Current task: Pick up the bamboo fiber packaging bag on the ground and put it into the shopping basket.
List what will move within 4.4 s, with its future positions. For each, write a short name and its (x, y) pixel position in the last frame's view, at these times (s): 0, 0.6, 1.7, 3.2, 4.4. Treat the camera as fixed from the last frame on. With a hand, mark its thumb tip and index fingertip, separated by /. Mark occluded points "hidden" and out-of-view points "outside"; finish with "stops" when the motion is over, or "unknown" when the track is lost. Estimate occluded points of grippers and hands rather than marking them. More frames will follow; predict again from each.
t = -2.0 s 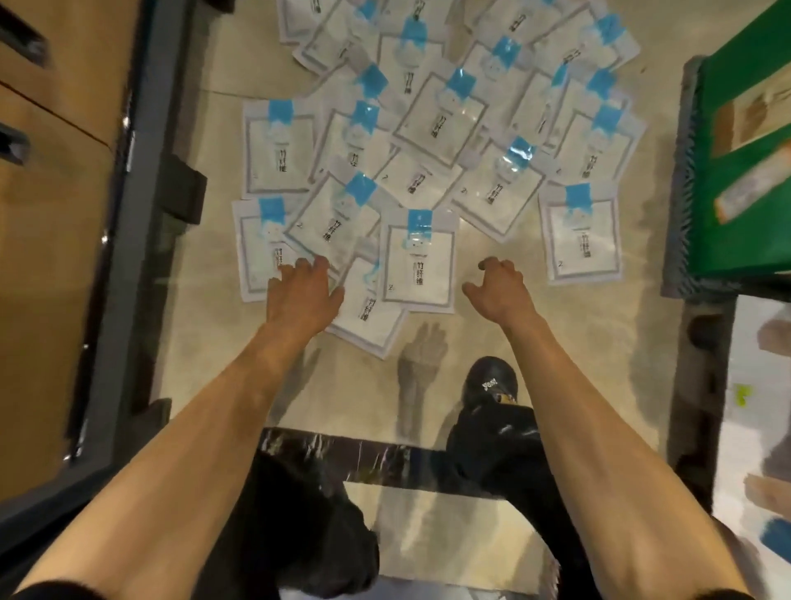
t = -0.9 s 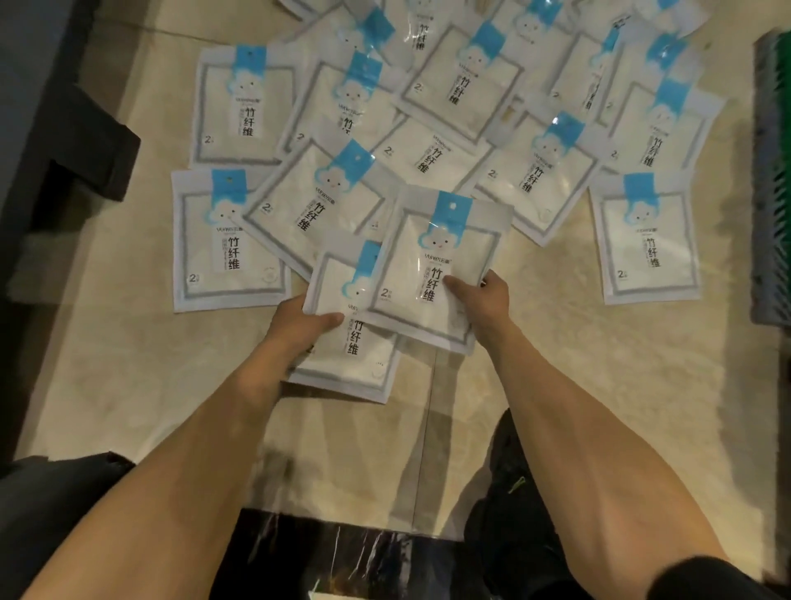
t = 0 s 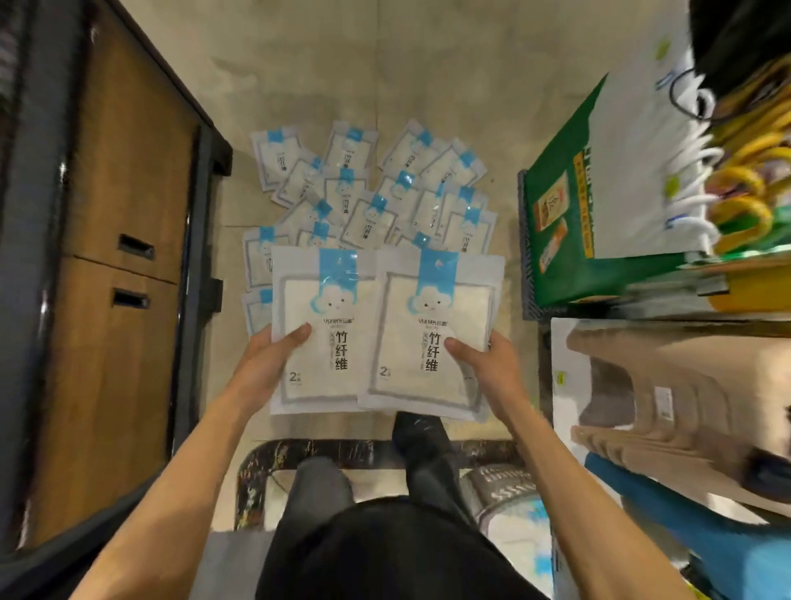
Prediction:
white and blue bamboo fiber bag: (324, 329) (429, 309) outside (522, 519) (581, 582)
white and blue bamboo fiber bag: (431, 332) (565, 384) outside (519, 575) outside
left hand: (312, 329)/(315, 321) (404, 294)/(411, 290) outside (525, 509)/(523, 505) (578, 568)/(580, 546)
right hand: (447, 346)/(456, 329) (614, 402)/(606, 387) outside (528, 595)/(525, 593) outside

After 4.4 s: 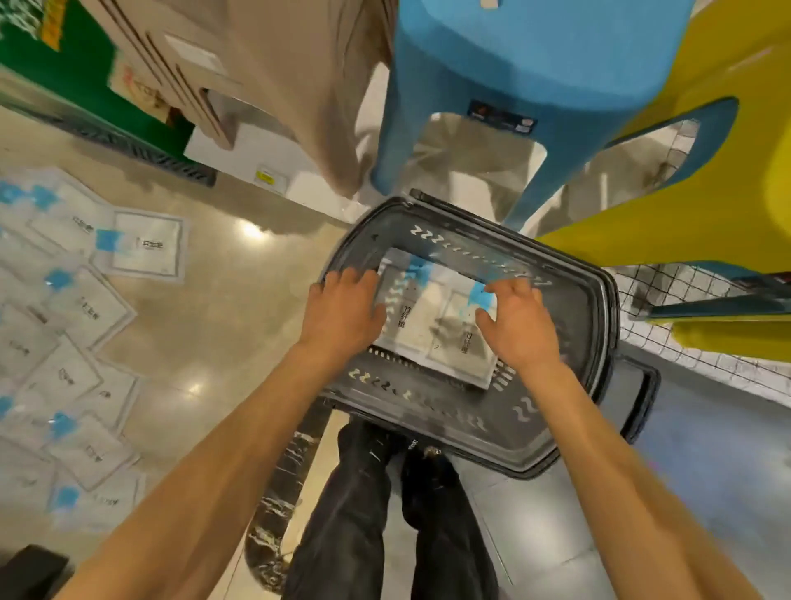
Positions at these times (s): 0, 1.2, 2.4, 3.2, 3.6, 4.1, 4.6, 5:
white and blue bamboo fiber bag: (96, 497) (96, 497) (96, 497) (96, 497) (73, 521) (76, 519) outside outside
white and blue bamboo fiber bag: (87, 448) (87, 448) (87, 448) (87, 448) (91, 449) (87, 449) (52, 490) outside

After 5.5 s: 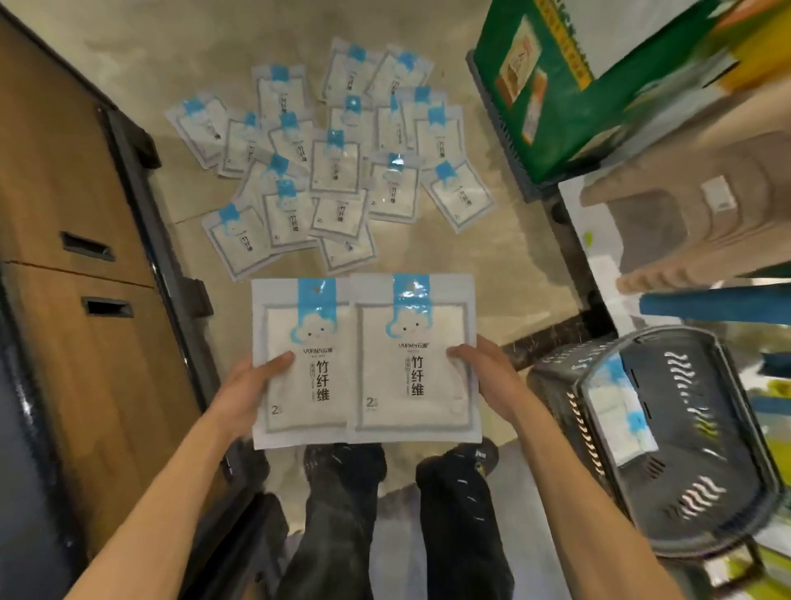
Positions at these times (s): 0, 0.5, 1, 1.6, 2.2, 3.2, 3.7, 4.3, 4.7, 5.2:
white and blue bamboo fiber bag: (304, 361) (507, 387) (627, 422) (644, 415) (595, 386) (580, 386) stops
white and blue bamboo fiber bag: (414, 359) (581, 423) (664, 489) (652, 483) (606, 441) (586, 432) (586, 432) (586, 432) (586, 432) hidden
left hand: (292, 359)/(299, 353) (516, 381)/(500, 371) (643, 416)/(628, 407) (666, 405)/(648, 401) (626, 385)/(588, 366) (631, 387)/(626, 380) outside outside (676, 122)/(644, 51) (528, 21)/outside
right hand: (450, 351)/(441, 341) (631, 438)/(627, 415) (732, 524)/(720, 506) (703, 515)/(695, 507) (640, 460)/(636, 456) (671, 464)/(671, 464) outside outside outside (737, 53)/(746, 7)

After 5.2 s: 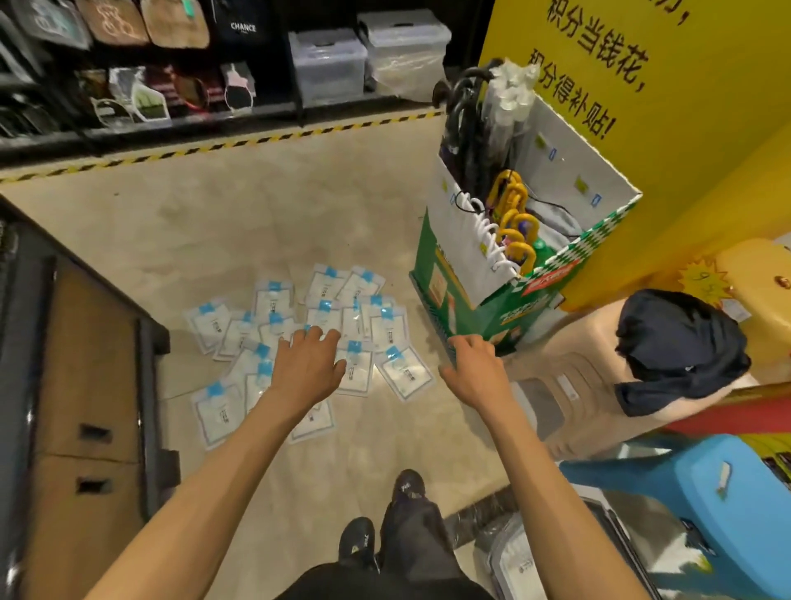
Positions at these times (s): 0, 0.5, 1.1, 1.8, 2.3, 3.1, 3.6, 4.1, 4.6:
white and blue bamboo fiber bag: (404, 371) (404, 371) (404, 371) (404, 371) (403, 372) (402, 378) (413, 356) (433, 371) (449, 418)
left hand: (342, 357)/(333, 332) (358, 320)/(347, 307) (346, 327)/(337, 320) (347, 359)/(336, 351) (349, 363)/(329, 356) (346, 361)/(342, 357) (349, 346)/(351, 348) (347, 346)/(349, 349) (354, 350)/(358, 356)
right hand: (442, 365)/(452, 339) (441, 313)/(448, 298) (428, 323)/(435, 313) (413, 363)/(420, 355) (404, 367)/(420, 358) (400, 370)/(413, 377) (417, 353)/(421, 349) (451, 369)/(448, 359) (474, 428)/(482, 422)

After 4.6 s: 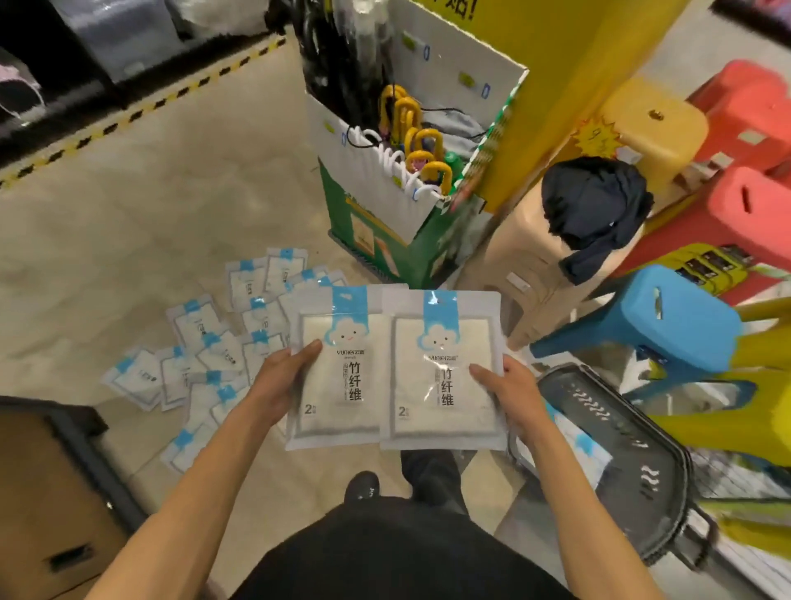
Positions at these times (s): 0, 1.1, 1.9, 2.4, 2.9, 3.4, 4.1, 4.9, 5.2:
white and blue bamboo fiber bag: (340, 366) (625, 527) (622, 470) (576, 448) (540, 433) (527, 432) (534, 436) stops
white and blue bamboo fiber bag: (442, 369) outside (720, 542) (645, 499) (588, 472) (580, 470) stops
left hand: (321, 346)/(327, 349) (617, 493)/(605, 495) (620, 444)/(611, 449) (577, 428)/(566, 432) (542, 417)/(537, 422) (531, 415)/(514, 409) (566, 423)/(556, 408) (581, 435)/(553, 407) (491, 499)/(452, 476)
right hand: (471, 369)/(475, 358) outside (740, 560)/(736, 552) (660, 512)/(657, 510) (598, 481)/(597, 481) (589, 480)/(591, 483) (630, 478)/(628, 472) (673, 418)/(661, 388) (589, 438)/(576, 400)

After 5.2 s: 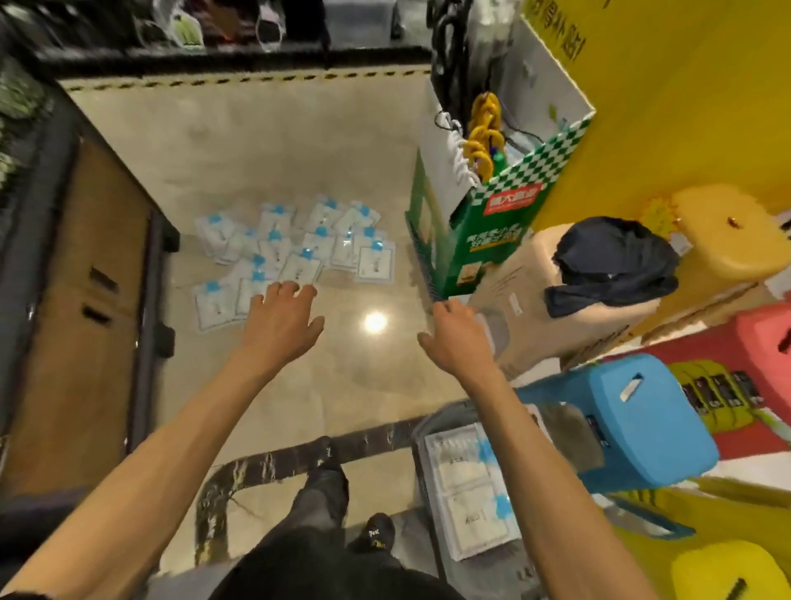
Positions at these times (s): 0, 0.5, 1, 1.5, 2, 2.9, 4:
white and blue bamboo fiber bag: (300, 268) (300, 268) (300, 268) (300, 268) (300, 268) (300, 268) (284, 260)
left hand: (320, 317)/(309, 292) (195, 267)/(182, 250) (187, 217)/(179, 207) (214, 163)/(208, 158) (233, 179)/(230, 177) (286, 262)/(278, 257) (280, 255)/(275, 252)
right hand: (420, 331)/(435, 310) (310, 273)/(321, 251) (291, 225)/(304, 211) (291, 184)/(304, 179) (285, 194)/(299, 190) (303, 296)/(315, 299) (301, 297)/(303, 298)

